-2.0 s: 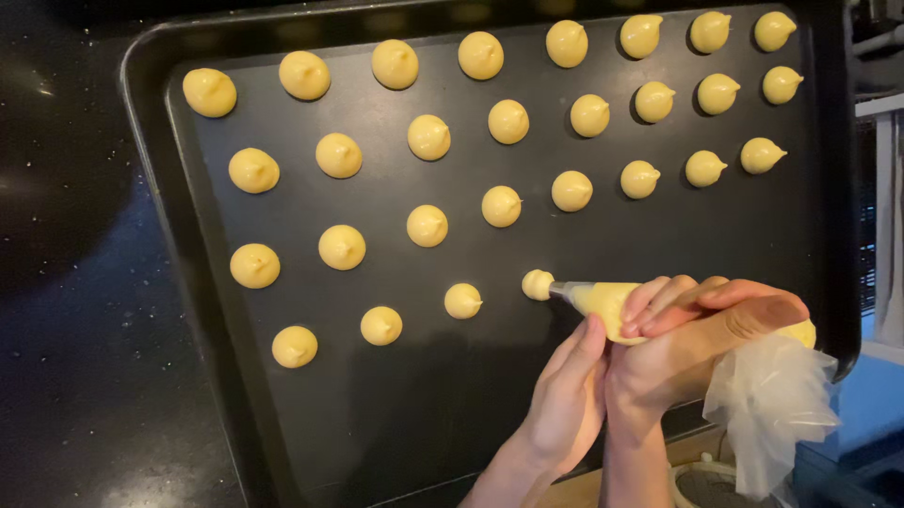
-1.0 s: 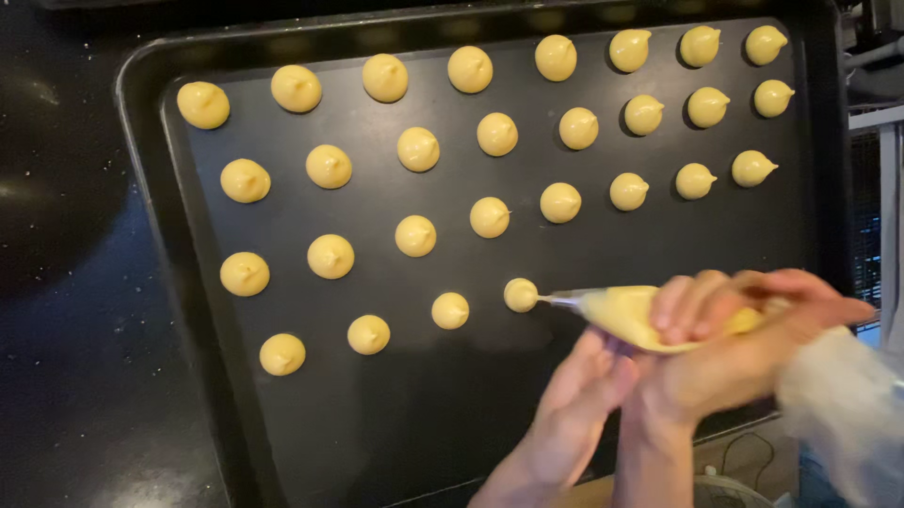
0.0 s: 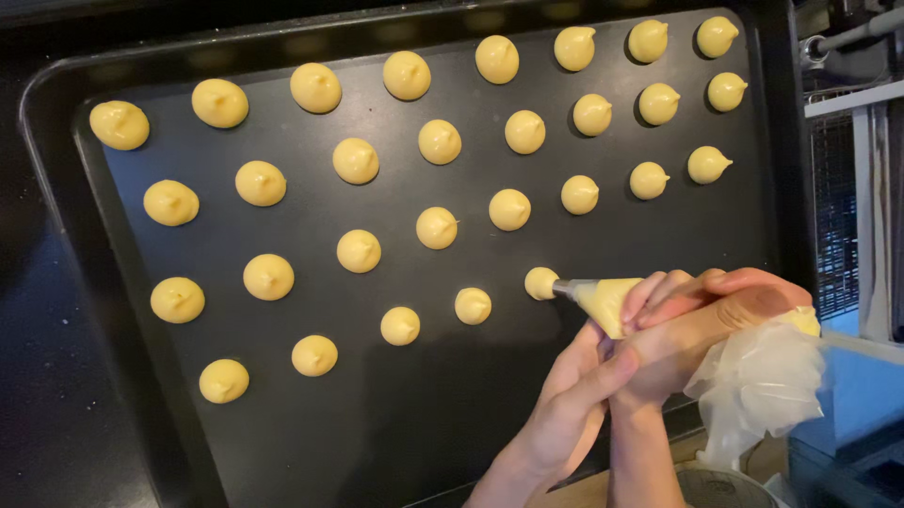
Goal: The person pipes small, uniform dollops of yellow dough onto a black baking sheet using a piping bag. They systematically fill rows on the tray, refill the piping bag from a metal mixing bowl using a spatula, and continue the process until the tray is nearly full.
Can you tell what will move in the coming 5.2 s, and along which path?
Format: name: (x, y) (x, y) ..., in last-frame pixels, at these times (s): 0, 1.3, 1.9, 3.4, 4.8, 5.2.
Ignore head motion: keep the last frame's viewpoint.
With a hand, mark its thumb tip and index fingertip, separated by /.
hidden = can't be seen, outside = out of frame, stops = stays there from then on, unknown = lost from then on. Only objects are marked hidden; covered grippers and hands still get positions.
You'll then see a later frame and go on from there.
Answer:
clear plastic piping bag: (713, 332) hidden hidden (846, 264) (853, 234) (846, 249)

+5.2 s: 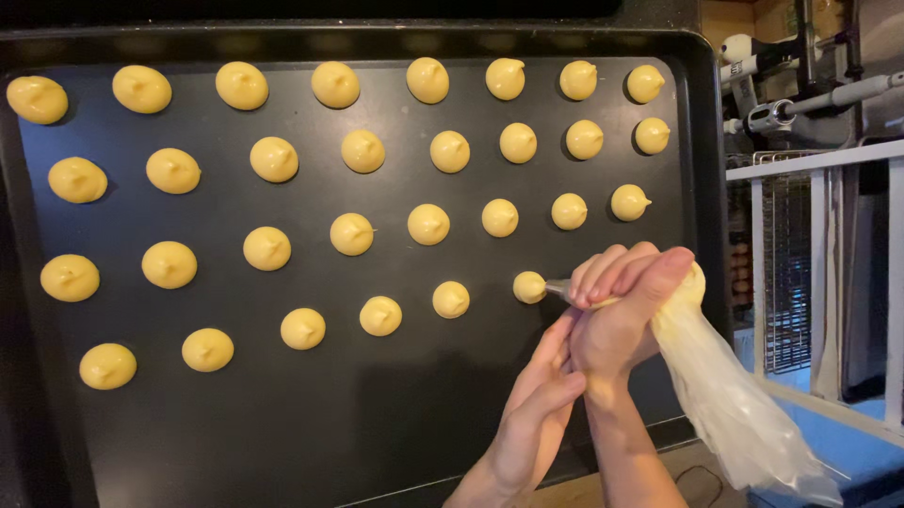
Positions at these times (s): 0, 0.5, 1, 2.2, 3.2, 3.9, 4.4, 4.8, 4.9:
clear plastic piping bag: (678, 317) (773, 331) (718, 316) (720, 287) (779, 303) (800, 297) (793, 305) (801, 289) (797, 299)
left hand: (573, 377)/(581, 310) (621, 396)/(628, 320) (624, 364)/(615, 302) (618, 363)/(622, 303) (657, 363)/(654, 314) (655, 358)/(664, 313) (656, 366)/(655, 309) (653, 361)/(668, 312) (651, 360)/(661, 311)
right hand: (687, 257)/(621, 296) (825, 291)/(724, 301) (731, 259)/(664, 275) (715, 227)/(661, 245) (798, 259)/(716, 266) (821, 245)/(734, 282) (806, 250)/(734, 275) (800, 235)/(733, 275) (803, 243)/(733, 277)

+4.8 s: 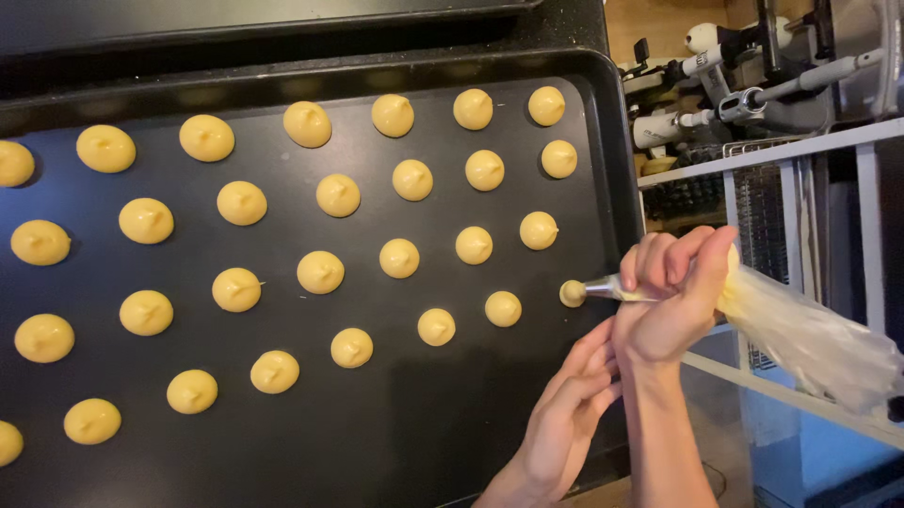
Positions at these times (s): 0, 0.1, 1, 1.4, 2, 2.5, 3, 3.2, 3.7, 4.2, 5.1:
clear plastic piping bag: (742, 296) (740, 306) (720, 302) (704, 287) (708, 318) (793, 401) hidden hidden hidden hidden hidden
left hand: (600, 375)/(620, 319) (599, 373)/(614, 319) (592, 374)/(620, 327) (596, 384)/(619, 333) (593, 388)/(622, 334) (610, 415)/(637, 398) unknown
right hand: (738, 241)/(677, 282) (742, 248)/(679, 283) (715, 236)/(657, 268) (691, 222)/(646, 258) (696, 249)/(657, 286) (770, 323)/(747, 337) unknown

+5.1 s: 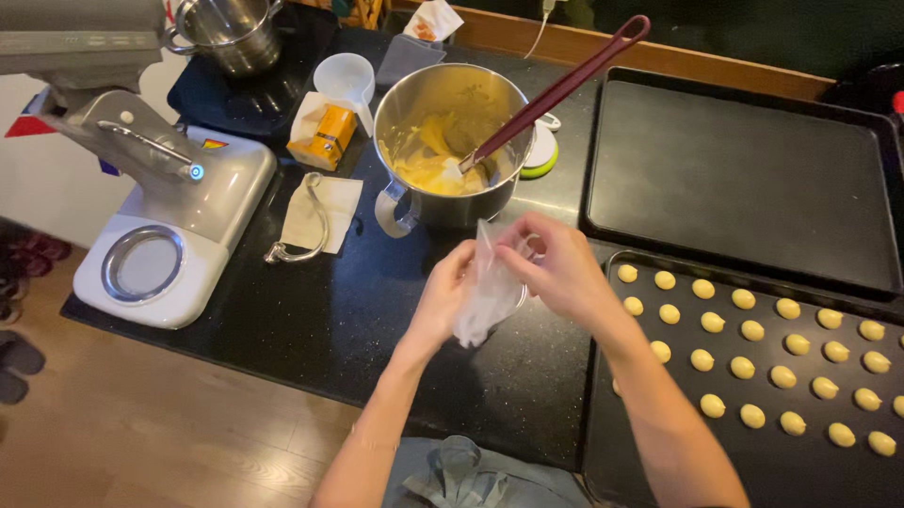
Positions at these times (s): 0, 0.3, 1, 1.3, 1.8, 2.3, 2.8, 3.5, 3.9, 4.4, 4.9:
clear plastic piping bag: (490, 289) (489, 275) (507, 287) (502, 282) (502, 282) (502, 282) (502, 282) (502, 282) (502, 282) (510, 266) (467, 186)
tall clear plastic cup: (520, 282) (520, 282) (520, 282) (520, 282) (520, 282) (520, 282) (520, 282) (520, 282) (520, 282) (507, 280) (457, 242)
steel mixing bowl with yellow dough: (453, 144) (453, 144) (453, 144) (453, 144) (440, 116) (441, 75) (439, 57) (429, 57) (400, 97) stops
spatula with maroon handle: (541, 103) (541, 103) (541, 103) (541, 103) (588, 86) (575, 112) (556, 174) (553, 193) (576, 150) (597, 119) (661, 107)
left hand: (490, 263)/(499, 250) (446, 280)/(449, 283) (457, 266)/(470, 270) (423, 227)/(412, 218) (383, 142)/(387, 119) (397, 120)/(414, 91) (399, 134)/(412, 107) (376, 163)/(382, 136) (401, 215)/(394, 203) (536, 284)/(501, 237) (478, 231)/(449, 181)
right hand: (498, 251)/(506, 245) (546, 239)/(548, 243) (552, 287)/(537, 285) (598, 168)/(601, 156) (565, 93)/(604, 80) (550, 125)/(576, 107) (538, 168)/(560, 170) (588, 194)/(597, 215) (619, 158)/(623, 193) (652, 131)/(646, 170) (752, 135)/(740, 164)

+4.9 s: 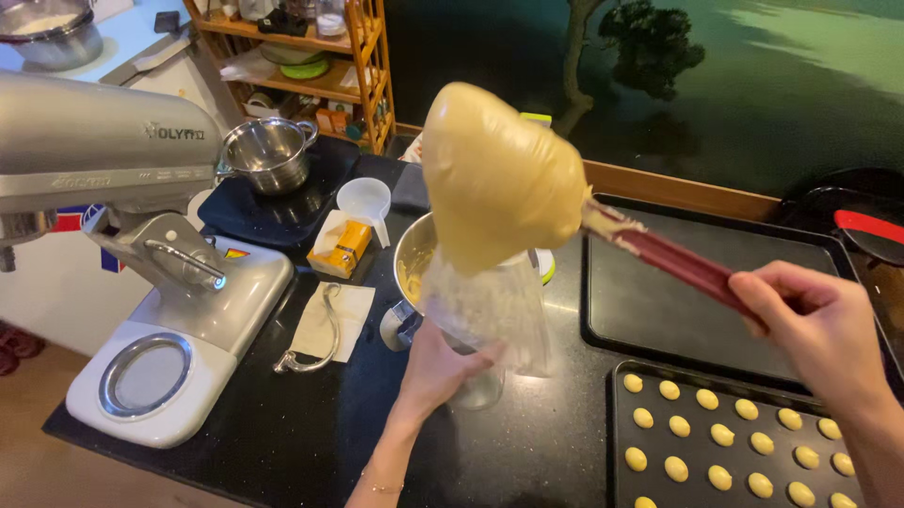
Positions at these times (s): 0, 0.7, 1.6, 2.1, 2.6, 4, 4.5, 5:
clear plastic piping bag: (487, 308) (481, 268) (471, 265) (531, 374) (519, 360) (519, 360) (519, 360) (531, 364)
tall clear plastic cup: (477, 360) (478, 308) (472, 315) (526, 383) (518, 360) (518, 360) (518, 360) (522, 371)
steel mixing bowl with yellow dough: (431, 268) (431, 268) (431, 268) (431, 268) (431, 268) (516, 181) (480, 231) (468, 253)
spatula with maroon handle: (657, 251) (618, 276) (601, 243) (594, 229) (540, 197) (550, 310) (571, 287) (595, 239)
left hand: (501, 353)/(471, 303) (512, 312)/(480, 264) (501, 318)/(468, 284) (541, 411)/(508, 348) (428, 332)/(412, 314) (449, 249)/(431, 223) (414, 278)/(405, 264) (544, 403)/(504, 347)
right hand: (737, 282)/(730, 303) (687, 327)/(703, 318) unknown

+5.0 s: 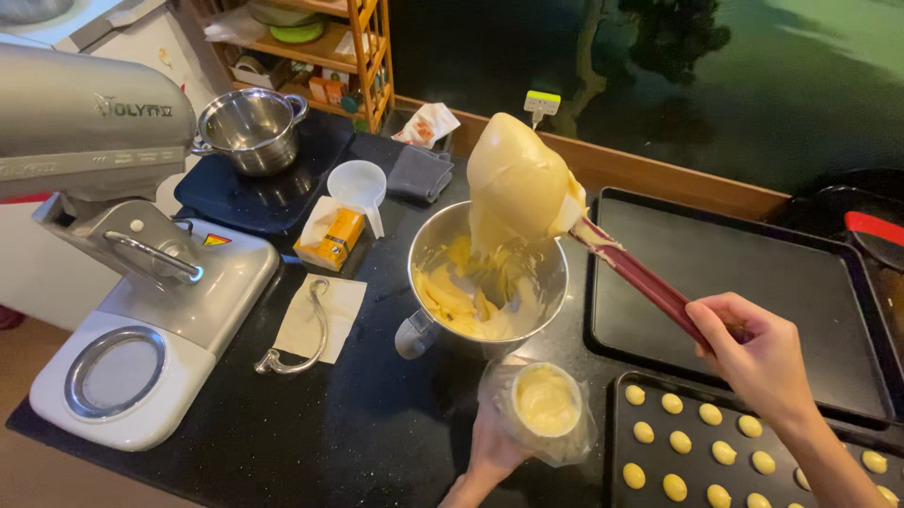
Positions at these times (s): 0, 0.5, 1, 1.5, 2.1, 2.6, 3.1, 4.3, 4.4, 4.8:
clear plastic piping bag: (541, 405) (492, 357) (517, 364) (505, 370) (484, 408) (452, 454) (404, 428) (479, 416) (470, 414) (432, 413)
tall clear plastic cup: (531, 415) (481, 389) (500, 405) (482, 451) (477, 498) outside (395, 458) (467, 444) stops
spatula with maroon handle: (621, 264) (703, 262) (689, 332) (704, 365) (806, 302) (649, 435) (720, 281) (583, 302) stops
left hand: (552, 448)/(510, 378) (504, 423)/(457, 347) (527, 420)/(478, 332) (527, 434)/(448, 350) (515, 481)/(439, 391) (484, 490)/(400, 412) (444, 483)/(388, 408) (420, 398)/(439, 364) (402, 393)/(426, 364) (326, 468)/(265, 355)
right hand: (696, 311)/(688, 316) (806, 330)/(787, 333) (807, 412)/(829, 390) outside/(902, 469) (903, 460)/(874, 436) (811, 503)/(787, 498) (806, 355)/(792, 353) (544, 420)/(522, 375) (546, 416)/(519, 382) (560, 357)/(516, 341)

